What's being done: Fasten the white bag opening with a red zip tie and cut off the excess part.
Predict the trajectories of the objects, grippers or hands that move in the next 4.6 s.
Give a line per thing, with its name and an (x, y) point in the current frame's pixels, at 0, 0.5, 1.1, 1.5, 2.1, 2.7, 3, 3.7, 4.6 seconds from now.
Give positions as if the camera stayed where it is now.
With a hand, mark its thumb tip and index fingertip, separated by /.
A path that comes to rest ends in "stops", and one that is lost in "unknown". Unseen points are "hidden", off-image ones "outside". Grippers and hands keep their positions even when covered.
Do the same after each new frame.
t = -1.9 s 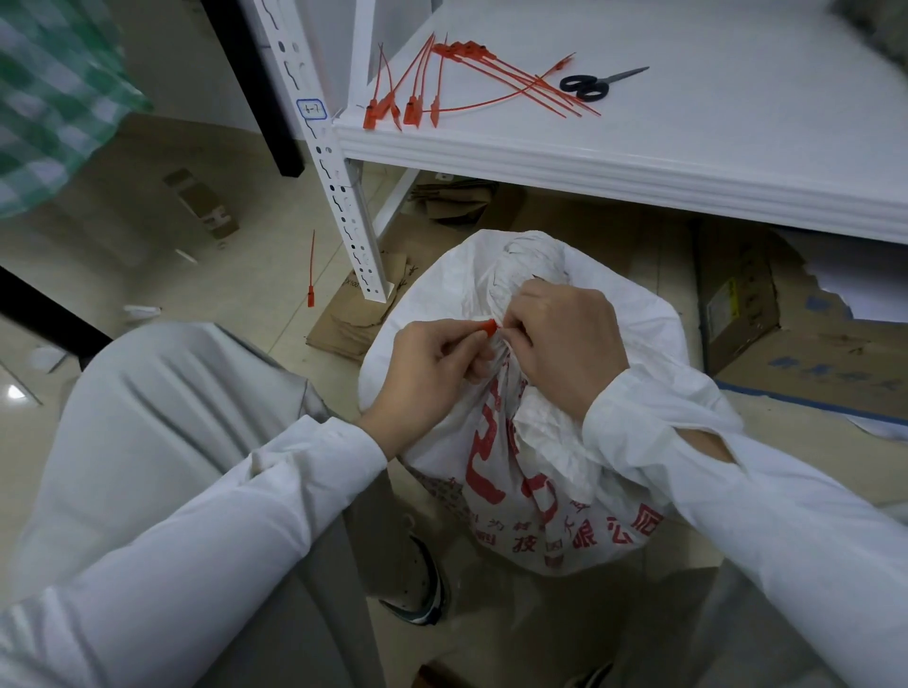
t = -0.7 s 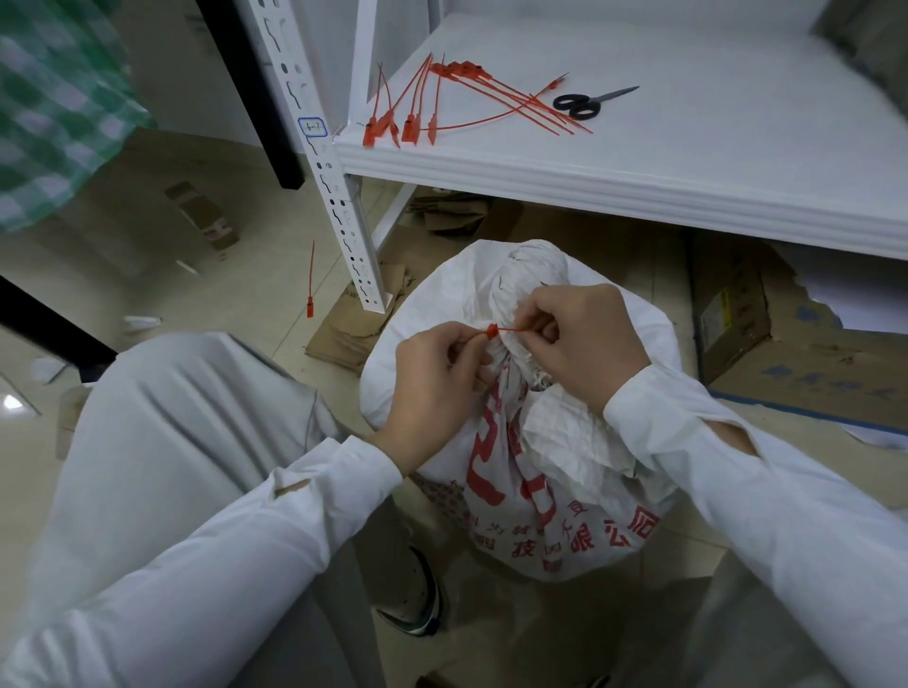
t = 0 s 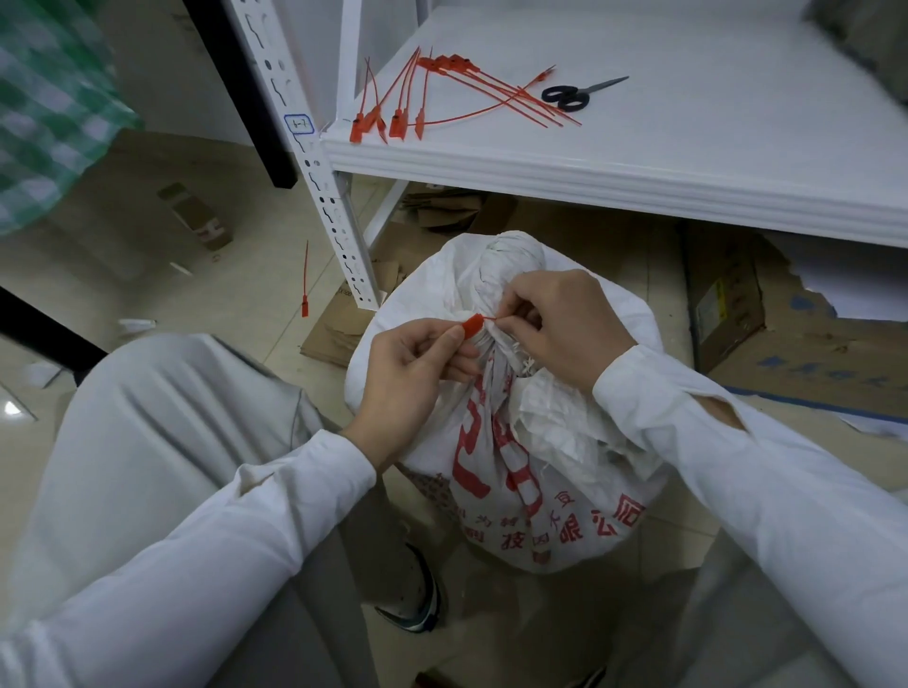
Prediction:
white woven bag with red print: (508, 411) (506, 412) (511, 408) (517, 407) (537, 408) (544, 394) (542, 393) (528, 393) (519, 385)
red zip tie: (474, 325) (468, 333) (484, 340) (494, 344) (529, 323) (568, 298) (569, 298) (559, 300) (547, 286)
left hand: (455, 330)/(474, 333) (451, 341)/(466, 344) (483, 352)/(492, 354) (484, 334)/(487, 334) (508, 313)/(501, 343) (540, 300)/(531, 329) (551, 297)/(546, 325) (546, 301)/(535, 335) (532, 283)/(523, 310)
right hand: (498, 316)/(501, 321) (478, 317)/(481, 322) (494, 352)/(482, 344) (496, 349)/(495, 341) (520, 329)/(515, 312) (572, 294)/(571, 297) (569, 301)/(583, 313) (556, 306)/(578, 312) (541, 290)/(550, 300)

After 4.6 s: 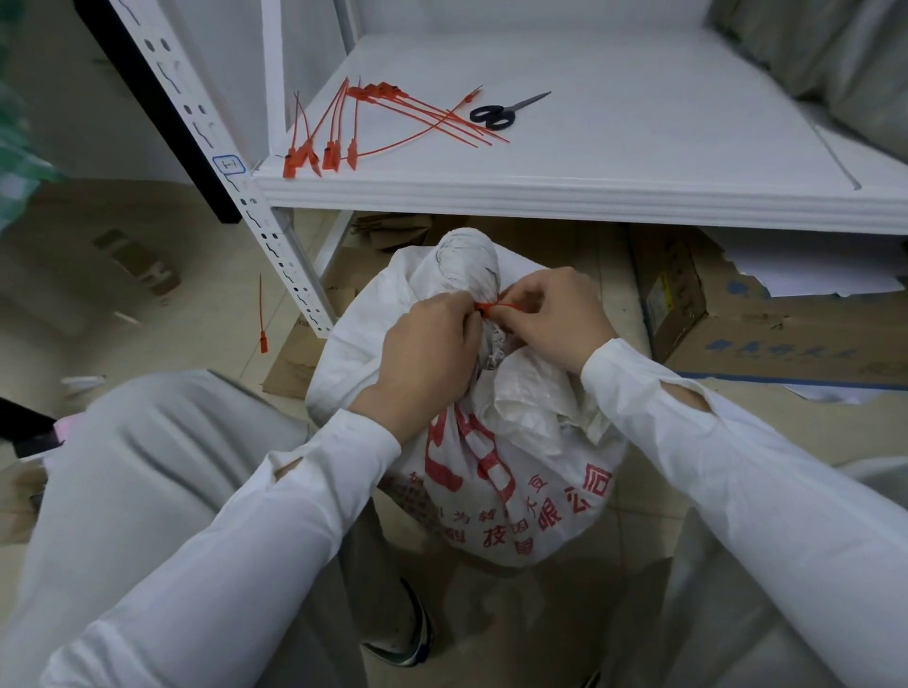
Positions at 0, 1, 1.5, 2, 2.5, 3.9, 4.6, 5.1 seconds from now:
white woven bag with red print: (474, 404) (480, 402) (492, 404) (489, 409) (480, 419) (490, 415) stops
red zip tie: (487, 306) (503, 291) (506, 300) (515, 319) hidden (483, 324) stops
black-handled scissors: (504, 112) (504, 112) (504, 112) (504, 112) (504, 112) (504, 112) (514, 124) (568, 137)
left hand: (474, 303)/(468, 331) (489, 296)/(483, 324) (485, 294)/(497, 270) (507, 320)/(491, 281) (486, 304)/(476, 295) (468, 272)/(471, 259) (448, 182)/(449, 180) (472, 194)/(457, 212)
right hand: (484, 308)/(494, 317) (498, 297)/(510, 301) (508, 292)/(534, 299) (487, 348)/(485, 349) (492, 362)/(474, 360) (510, 212)/(510, 218) (529, 102)/(543, 117) (566, 150)/(597, 132)

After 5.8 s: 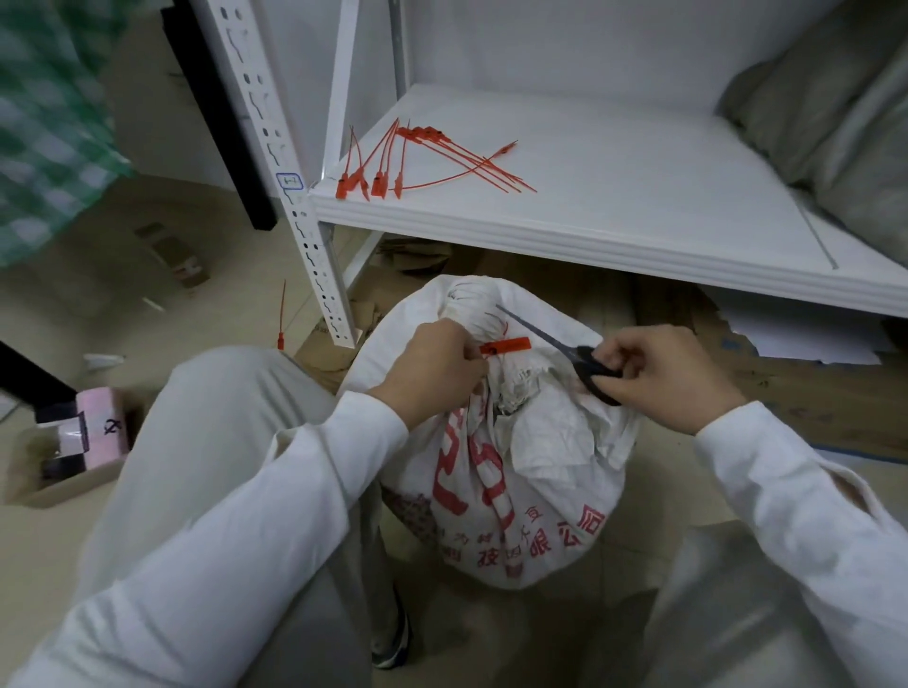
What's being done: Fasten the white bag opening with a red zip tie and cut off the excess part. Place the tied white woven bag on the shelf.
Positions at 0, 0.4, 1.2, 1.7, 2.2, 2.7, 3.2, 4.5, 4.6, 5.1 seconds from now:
white woven bag with red print: (494, 433) (494, 433) (494, 433) (494, 433) (494, 433) (494, 433) (494, 433) (574, 445) (604, 428) (901, 246)
black-handled scissors: (570, 355) (562, 357) (529, 343) (529, 349) (548, 344) (569, 203) (554, 184) hidden hidden hidden
short red zip tie tail piece: hidden hidden hidden hidden (468, 310) (472, 200) stops
left hand: (481, 358)/(478, 382) (474, 359)/(474, 382) (481, 345)/(480, 371) (474, 338)/(473, 367) (454, 304)/(447, 329) (461, 182)/(459, 193) (454, 178)/(452, 172) (727, 280)/(691, 163) (853, 238)/(810, 95) unknown
right hand: (579, 382)/(590, 376) (577, 378)/(594, 348) (593, 328)/(577, 325) (586, 345)/(570, 338) (581, 354)/(593, 343) (544, 218)/(593, 222) (544, 187)/(559, 186) (684, 474)/(894, 345) (669, 527)/(839, 382) unknown

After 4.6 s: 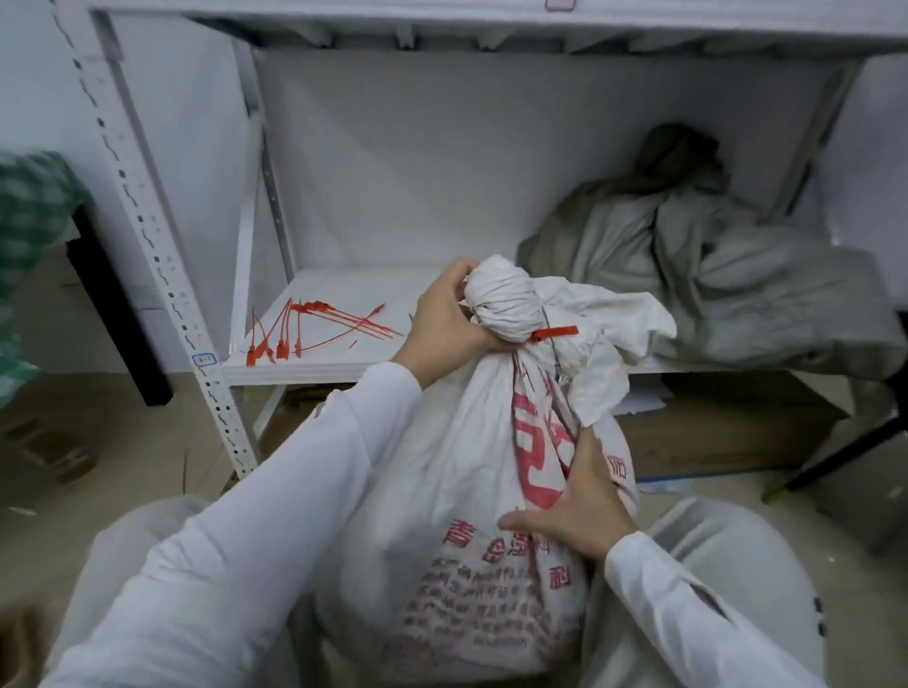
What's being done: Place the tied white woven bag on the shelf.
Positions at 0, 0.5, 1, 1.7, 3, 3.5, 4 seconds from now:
white woven bag with red print: (480, 489) (552, 344) (575, 253) (536, 223) (496, 224) stops
left hand: (522, 347)/(489, 292) (675, 95)/(643, 11) (652, 90)/(638, 23) (565, 308)/(514, 216) (473, 256)/(446, 189) (486, 246)/(438, 194) (488, 200)/(461, 158)
right hand: (497, 518)/(571, 415) (516, 275)/(673, 162) (516, 226)/(603, 177) (537, 163)/(567, 153) (514, 251)/(520, 199) (530, 301)/(576, 253) (511, 276)/(558, 264)

